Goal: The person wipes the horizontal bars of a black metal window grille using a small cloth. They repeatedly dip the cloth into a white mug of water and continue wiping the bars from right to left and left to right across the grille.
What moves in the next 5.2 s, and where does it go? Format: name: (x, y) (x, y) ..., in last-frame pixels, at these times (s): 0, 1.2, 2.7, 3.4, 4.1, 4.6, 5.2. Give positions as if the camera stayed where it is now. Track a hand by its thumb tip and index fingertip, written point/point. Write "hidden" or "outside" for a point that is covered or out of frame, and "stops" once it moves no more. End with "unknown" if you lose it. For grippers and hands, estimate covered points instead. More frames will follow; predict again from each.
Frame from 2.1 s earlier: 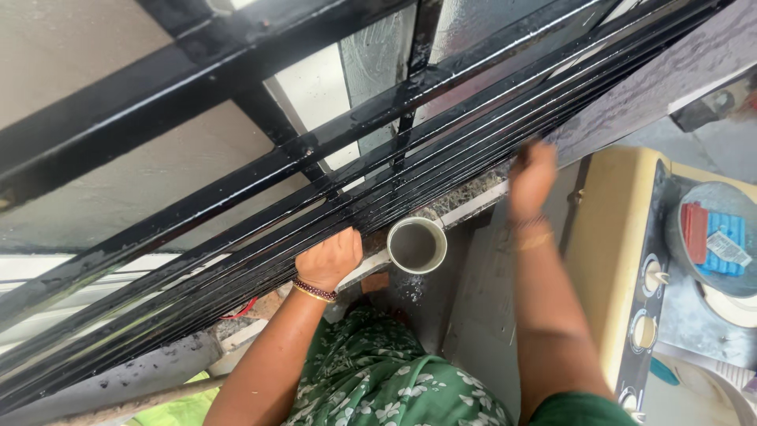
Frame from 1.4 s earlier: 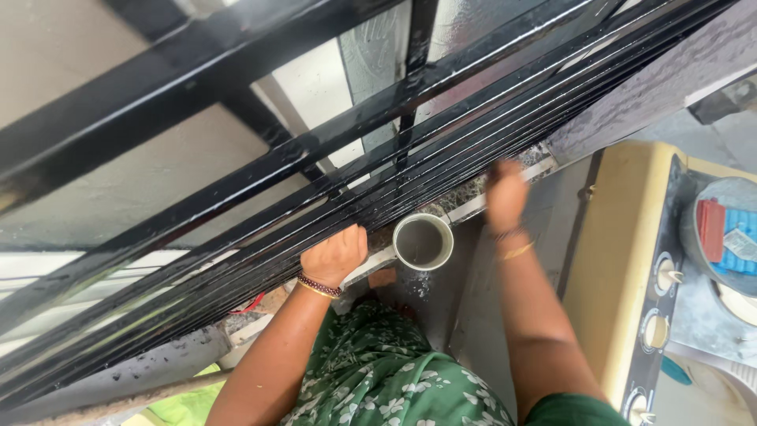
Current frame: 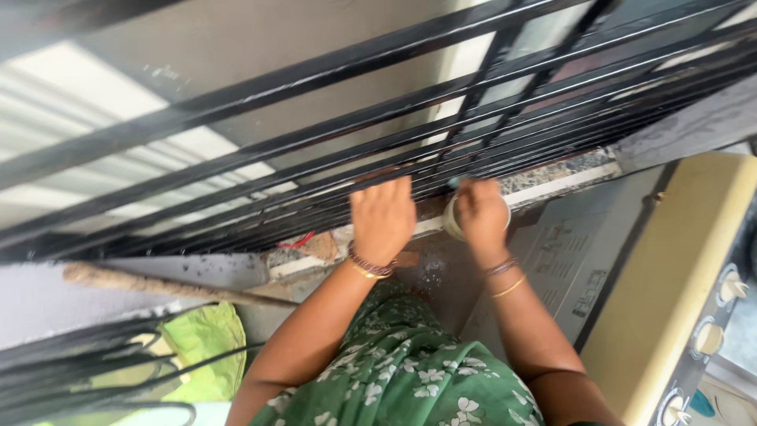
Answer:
small teal cloth: (457, 182) (359, 217) (232, 250) (320, 225) (143, 261) (267, 215) (418, 140)
left hand: (404, 196)/(402, 169) (296, 243)/(294, 214) outside/(361, 425) (271, 251)/(240, 226) (298, 236)/(268, 217) (289, 241)/(258, 220) (281, 199)/(272, 195)
right hand: (459, 195)/(460, 183) (372, 227)/(369, 217) (254, 274)/(236, 266) (334, 238)/(319, 228) (185, 279)/(144, 272) (288, 221)/(268, 214) (431, 159)/(418, 154)

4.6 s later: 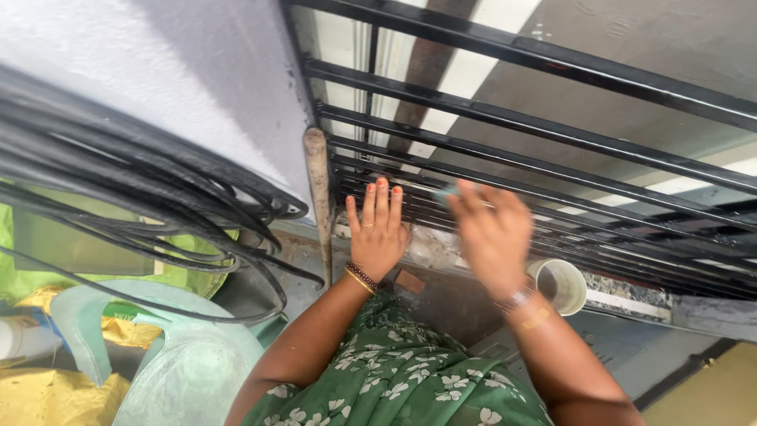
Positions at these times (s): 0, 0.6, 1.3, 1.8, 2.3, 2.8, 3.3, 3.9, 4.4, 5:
small teal cloth: (447, 195) (620, 208) (344, 148) (623, 218) (550, 167) (321, 106) (480, 170) (383, 114) (351, 67) (602, 136)
left hand: (401, 221)/(394, 189) (431, 184)/(423, 176) (430, 185)/(421, 164) (431, 189)/(423, 182) (434, 188)/(426, 179) (408, 170)/(400, 155) (439, 188)/(429, 189) (443, 201)/(436, 167) (455, 179)/(443, 133) (434, 189)/(423, 183)
right hand: (458, 210)/(454, 195) (615, 228)/(617, 219) (362, 183)/(348, 158) (627, 225)/(622, 223) (556, 175)/(554, 173) (346, 149)/(328, 117) (480, 183)/(473, 179) (415, 129)/(385, 118) (370, 110)/(340, 70) (606, 149)/(604, 131)

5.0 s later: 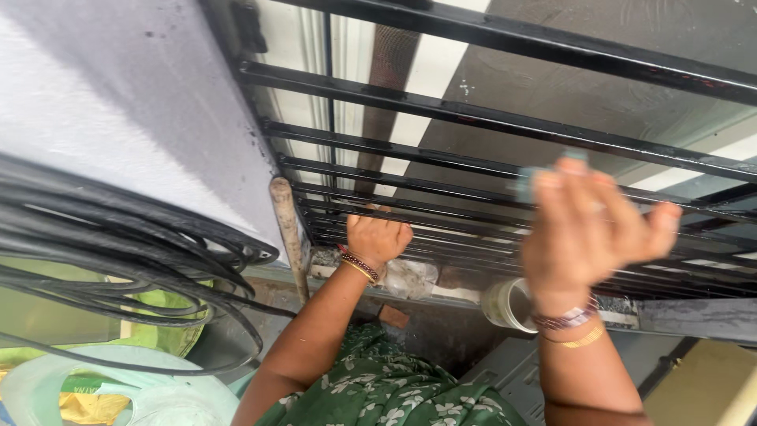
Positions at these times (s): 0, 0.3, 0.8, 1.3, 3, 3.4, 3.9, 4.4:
small teal cloth: (542, 178) (654, 206) (284, 84) (492, 134) hidden outside (722, 202) outside
left hand: (407, 223)/(397, 218) (409, 223)/(399, 223) (416, 228)/(412, 200) (409, 227)/(401, 221) (495, 259)/(479, 246) stops
right hand: (548, 187)/(542, 174) (658, 218)/(657, 200) (304, 100)/(260, 71) (513, 138)/(490, 120) outside outside (751, 228)/(752, 197) outside

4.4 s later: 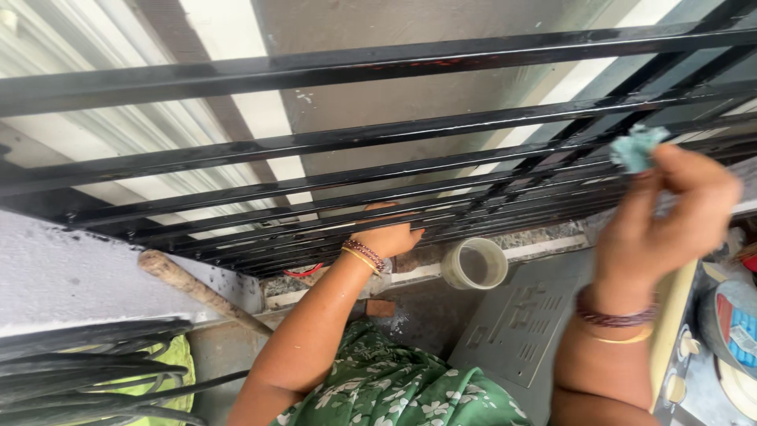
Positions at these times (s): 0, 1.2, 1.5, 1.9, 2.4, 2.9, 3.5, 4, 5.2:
small teal cloth: (638, 148) hidden hidden hidden (662, 154) (557, 164) (434, 183) (169, 229) (311, 214)
left hand: (423, 233)/(408, 225) (428, 225)/(418, 213) (430, 226)/(419, 215) (420, 231)/(416, 208) (413, 231)/(409, 209) (411, 226)/(405, 216) (407, 220)/(408, 204) (413, 218)/(420, 197) (361, 239)/(360, 217)

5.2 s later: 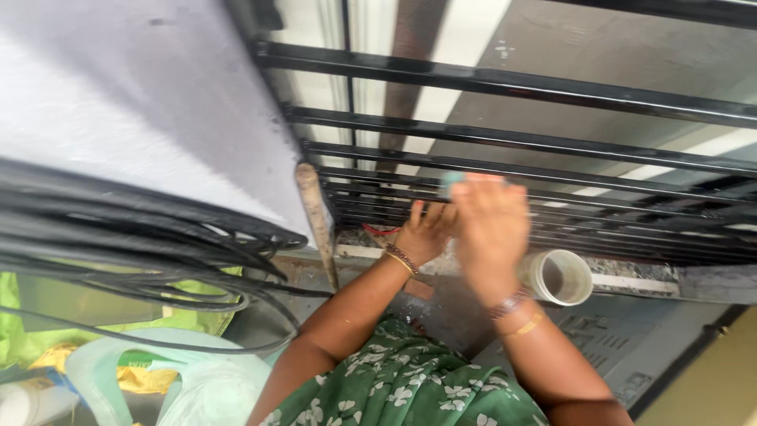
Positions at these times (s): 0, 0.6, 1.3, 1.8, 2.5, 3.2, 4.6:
small teal cloth: (452, 183) (411, 183) (488, 196) (574, 220) (369, 193) (623, 219) outside
left hand: (455, 225)/(466, 203) (451, 224)/(461, 201) (450, 220)/(464, 208) (455, 217)/(458, 208) (451, 223)/(458, 205) (507, 248)/(530, 220) (561, 232)/(551, 231)
right hand: (470, 206)/(457, 183) (429, 202)/(420, 181) (507, 219)/(500, 196) (561, 225)/(568, 209) (392, 221)/(380, 187) (623, 230)/(628, 214) outside

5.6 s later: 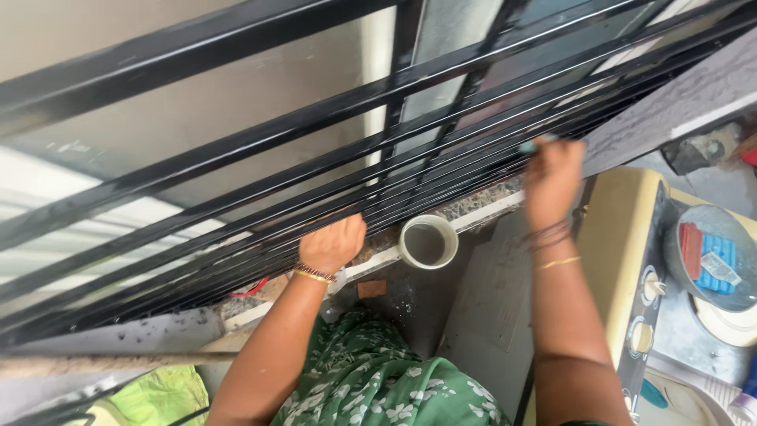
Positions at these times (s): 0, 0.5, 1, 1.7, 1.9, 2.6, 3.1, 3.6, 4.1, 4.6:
small teal cloth: (531, 146) (416, 186) (337, 210) (116, 306) (156, 308) (349, 215) (270, 257) (189, 294) (375, 210) (446, 184)
left hand: (359, 213)/(351, 221) (344, 246)/(339, 210) (299, 296)/(281, 259) (286, 327)/(272, 298) (278, 327)/(253, 307) (282, 321)/(250, 290) (276, 319)/(232, 303) (271, 330)/(236, 315) (319, 298)/(297, 275) (343, 294)/(325, 269)
right hand: (536, 153)/(541, 146) (412, 196)/(417, 187) (342, 224)/(334, 207) (155, 312)/(113, 302) (187, 319)/(147, 307) (357, 217)/(352, 212) (285, 261)/(265, 252) (215, 301)/(193, 287) (382, 216)/(377, 205) (449, 188)/(449, 180)

